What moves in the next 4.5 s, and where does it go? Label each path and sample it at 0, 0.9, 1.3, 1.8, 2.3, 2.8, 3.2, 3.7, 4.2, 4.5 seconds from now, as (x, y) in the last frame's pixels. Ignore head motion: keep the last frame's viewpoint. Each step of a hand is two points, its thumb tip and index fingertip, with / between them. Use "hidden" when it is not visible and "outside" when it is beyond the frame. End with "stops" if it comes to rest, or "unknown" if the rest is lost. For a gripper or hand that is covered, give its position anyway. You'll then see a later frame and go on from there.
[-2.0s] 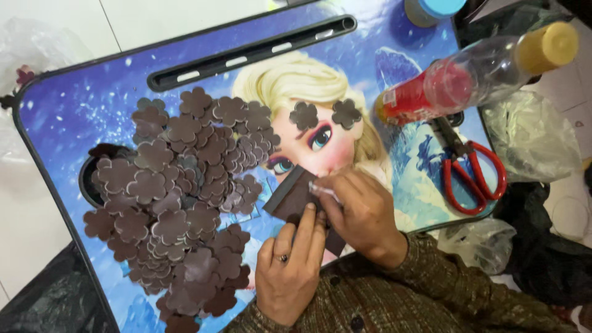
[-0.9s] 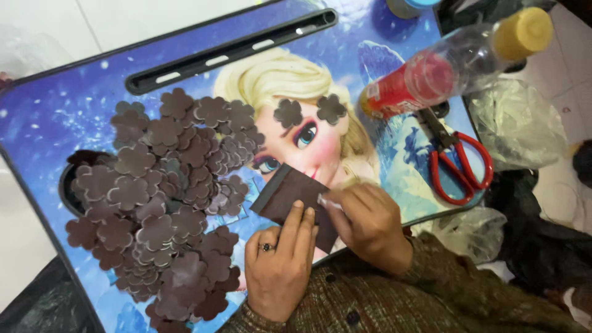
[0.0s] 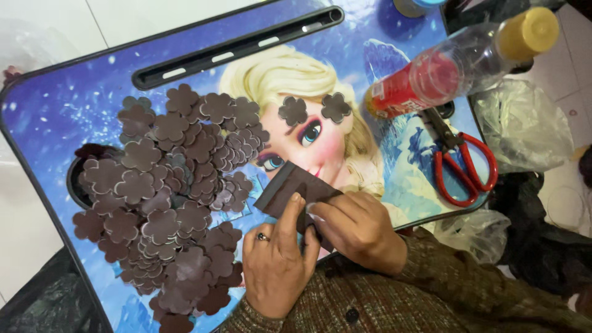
small white cloth: (313, 212) (340, 205) (341, 205) (316, 207) (309, 203) (346, 197) (351, 192) (354, 191) (570, 49) (532, 35)
brown leather flower cutout: (304, 209) (323, 194) (321, 195) (310, 194) (307, 192) (317, 194) (249, 244) hidden hidden hidden
brown leather flower cutout: hidden hidden hidden hidden hidden hidden hidden hidden (247, 107) (258, 133)
left hand: (306, 228)/(292, 195) (313, 212)/(312, 179) (314, 204)/(308, 184) (287, 208)/(302, 180) (288, 204)/(305, 179) (314, 204)/(308, 183) (250, 253)/(239, 238) (242, 159)/(236, 141) (251, 115)/(241, 89) (257, 134)/(253, 119)
right hand: (318, 219)/(313, 206) (343, 208)/(343, 201) (338, 206)/(339, 199) (317, 209)/(314, 199) (314, 208)/(308, 196) (344, 201)/(340, 196) (348, 196)/(345, 189) (352, 195)/(348, 187) (567, 52)/(573, 30) (530, 35)/(533, 24)

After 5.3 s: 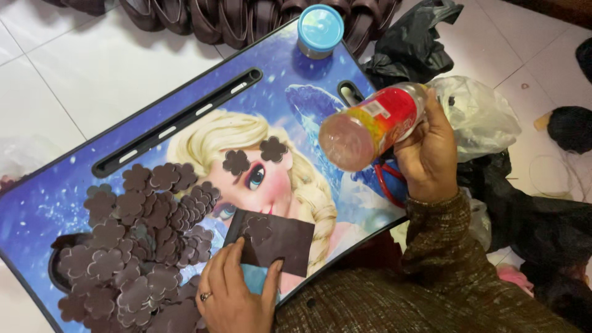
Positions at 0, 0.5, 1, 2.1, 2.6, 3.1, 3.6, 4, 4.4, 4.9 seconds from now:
clear plastic bottle with red label and yellow cap: (381, 122) (347, 102) (356, 88) stops
small white cloth: (378, 74) (382, 73) (298, 217) (270, 213) (262, 223) (254, 233) (292, 216) (272, 233) (265, 239) (278, 232)
brown leather flower cutout: (257, 231) (261, 227) (262, 224) (263, 224) (266, 227) (270, 229) (273, 232) (262, 228) stops
left hand: (276, 261)/(239, 241) (273, 256)/(245, 236) (277, 254)/(261, 235) (291, 257)/(266, 235) (289, 254)/(265, 236) (287, 256)/(266, 235) (288, 256)/(265, 228) (252, 238)/(252, 219) stops
right hand: (435, 94)/(418, 89) (381, 101)/(397, 76) (299, 224)/(287, 208) (274, 217)/(268, 209) (258, 227)/(252, 221) (260, 222)/(253, 219) (289, 219)/(282, 210) (280, 234)/(268, 227) (283, 247)/(269, 241) (282, 243)/(273, 237)

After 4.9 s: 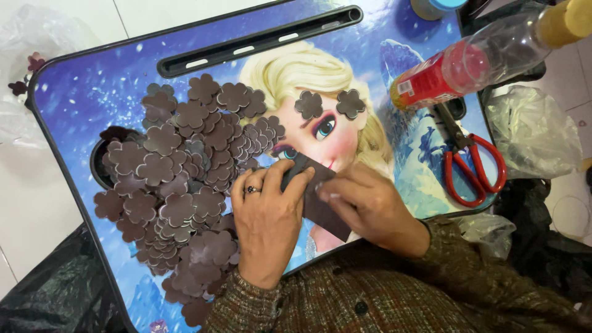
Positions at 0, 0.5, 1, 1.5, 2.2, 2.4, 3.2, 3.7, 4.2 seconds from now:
small white cloth: (326, 191) (319, 192) (336, 187) (359, 190) (340, 191) (317, 185) (327, 176) (335, 189) (335, 189)
brown leather flower cutout: (314, 185) (317, 186) (319, 186) (323, 185) (320, 194) (319, 197) (321, 192) stops
left hand: (300, 189)/(306, 170) (308, 190)/(306, 172) (307, 192)/(306, 171) (310, 190)/(311, 170) (324, 230)/(318, 207) (326, 230)/(318, 204) (332, 229)/(322, 209) (338, 227)/(324, 197) (337, 226)/(324, 195)
right hand: (326, 204)/(321, 195) (332, 202)/(325, 189) (340, 196)/(336, 189) (353, 195)/(348, 190) (338, 194)/(334, 185) (318, 189)/(316, 183) (326, 183)/(326, 176) (339, 191)/(339, 182) (341, 198)/(338, 186)

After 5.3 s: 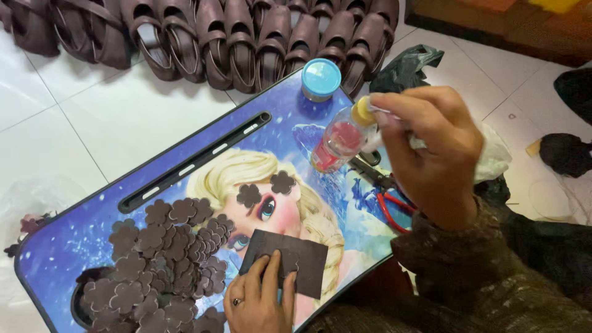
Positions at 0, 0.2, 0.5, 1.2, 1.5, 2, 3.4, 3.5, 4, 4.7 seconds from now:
clear plastic bottle with red label and yellow cap: (344, 137) (347, 137) (388, 141) (345, 146) stops
small white cloth: (379, 111) (384, 119) (388, 125) (400, 140) (295, 260) (286, 250) (286, 270) (289, 273) (305, 281) (312, 262)
left hand: (292, 274)/(275, 254) (290, 274)/(271, 258) (291, 276)/(266, 260) (284, 273)/(272, 257) (282, 274)/(269, 259) (285, 274)/(275, 256) (278, 273)/(274, 257) (277, 272)/(273, 256) (276, 272)/(273, 255) (283, 270)/(270, 257)
right hand: (375, 108)/(374, 95) (358, 134)/(379, 109) (447, 106)/(429, 103) (376, 163)/(390, 142) (302, 261)/(285, 249) (304, 266)/(286, 247) (298, 285)/(283, 274) (301, 286)/(285, 277) (309, 283)/(295, 272) (313, 268)/(301, 257)

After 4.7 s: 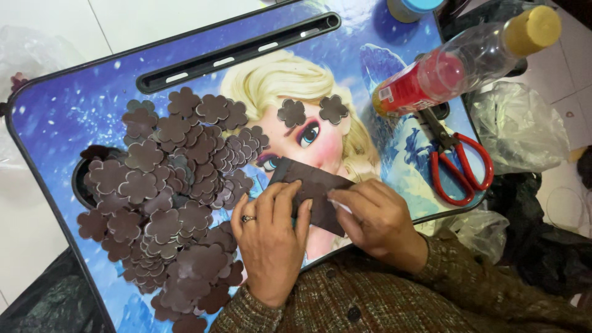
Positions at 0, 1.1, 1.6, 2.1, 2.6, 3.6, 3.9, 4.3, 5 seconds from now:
clear plastic bottle with red label and yellow cap: (462, 65) (462, 65) (462, 65) (462, 65) (462, 65) (462, 65) (462, 65) (449, 65) (446, 112)
small white cloth: (339, 203) (310, 174) (358, 203) (349, 197) (350, 184) (475, 143) (584, 43) (531, 51) (550, 71)
brown leather flower cutout: (314, 190) (311, 189) (318, 192) (312, 204) (291, 238) hidden hidden hidden hidden
brown leather flower cutout: (291, 113) (291, 113) (291, 113) (291, 113) (291, 113) (291, 113) (294, 117) (302, 121) (302, 121)
left hand: (308, 203)/(297, 187) (309, 205)/(286, 191) (308, 205)/(305, 183) (311, 222)/(307, 221) (280, 258)/(277, 247) (276, 118)/(268, 99) (286, 117)/(272, 95) (224, 113)/(217, 98) (229, 113)/(221, 113)
right hand: (336, 210)/(330, 195) (319, 183)/(309, 173) (354, 208)/(347, 195) (345, 205)/(338, 190) (344, 184)/(338, 172) (498, 126)/(504, 111) (586, 47)/(589, 13) (525, 63)/(521, 40) (530, 81)/(504, 74)

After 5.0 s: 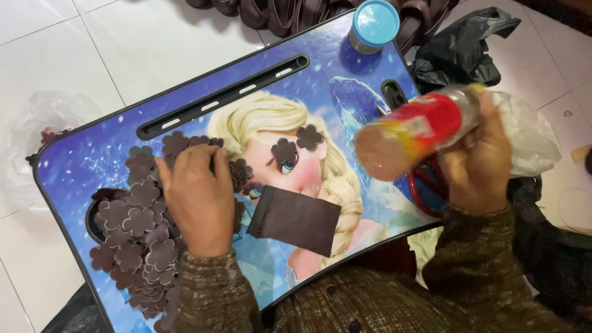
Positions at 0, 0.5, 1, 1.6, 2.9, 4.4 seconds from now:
clear plastic bottle with red label and yellow cap: (421, 130) (417, 110) (375, 123) stops
small white cloth: (496, 90) (513, 98) (436, 140) (285, 198) (302, 207) (322, 208)
brown leather flower cutout: (218, 153) (229, 169) (284, 207) (285, 208) (290, 206) (293, 214)
left hand: (221, 150)/(214, 151) (202, 170)/(207, 169) (291, 236)/(285, 218) (302, 237)/(287, 213) (305, 239)/(289, 213) (288, 223)/(280, 198)
right hand: (495, 95)/(471, 91) (474, 100)/(500, 78) (429, 132)/(432, 111) (305, 213)/(288, 196) (310, 214)/(300, 201) (320, 209)/(315, 198)

